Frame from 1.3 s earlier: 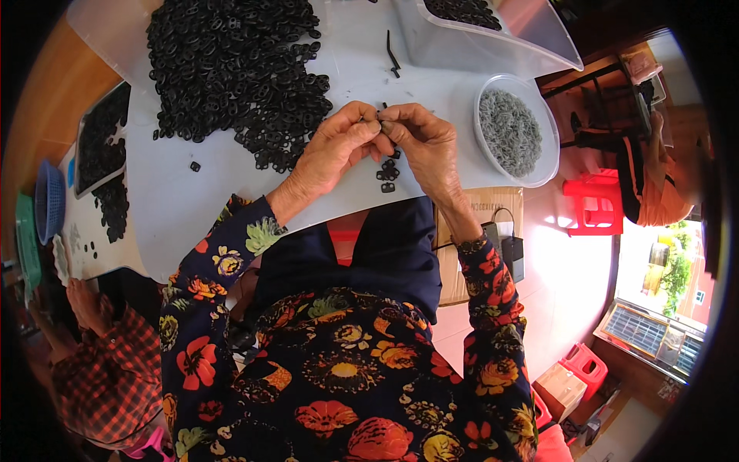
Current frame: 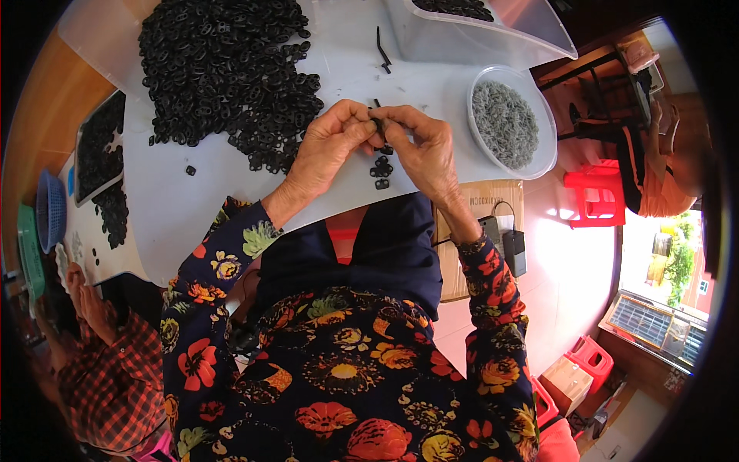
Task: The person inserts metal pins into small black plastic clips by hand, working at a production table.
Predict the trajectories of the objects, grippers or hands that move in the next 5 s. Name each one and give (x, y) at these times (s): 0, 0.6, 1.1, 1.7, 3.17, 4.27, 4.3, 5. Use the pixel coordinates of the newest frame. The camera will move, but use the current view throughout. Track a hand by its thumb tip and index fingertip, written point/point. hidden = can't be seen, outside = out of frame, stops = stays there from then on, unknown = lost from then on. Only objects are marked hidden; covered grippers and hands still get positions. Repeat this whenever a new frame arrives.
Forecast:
small black plastic clip: (378, 125) (377, 124) (375, 124) (373, 125) (384, 139) (378, 132) stops
left hand: (367, 123)/(372, 119) (370, 128)/(376, 121) (370, 125)/(378, 122) (370, 129)/(374, 128) (375, 148)/(380, 147) (371, 137)/(376, 135) stops
right hand: (387, 125)/(378, 115) (386, 122)/(380, 118) (382, 122)/(381, 122) (405, 84)/(402, 78) (393, 140)/(387, 123) (387, 124)/(386, 126) stops

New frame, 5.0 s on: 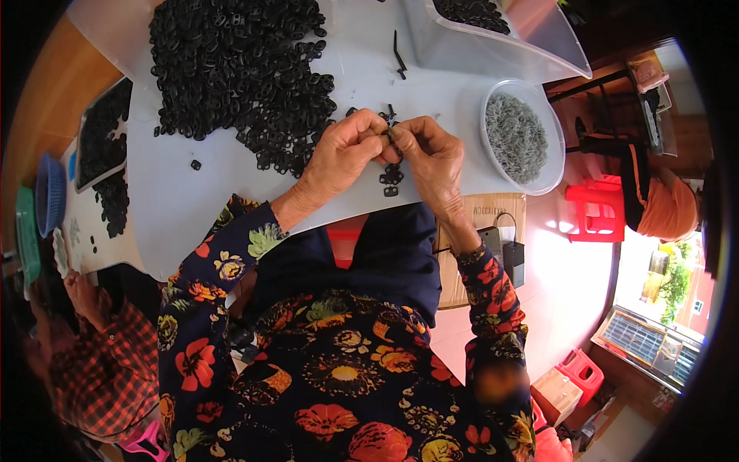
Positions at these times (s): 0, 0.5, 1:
left hand: (380, 140)/(388, 138) (329, 65)/(330, 66) (376, 102)/(383, 98)
right hand: (396, 131)/(396, 132) (421, 142)/(422, 138) (424, 138)/(424, 137)

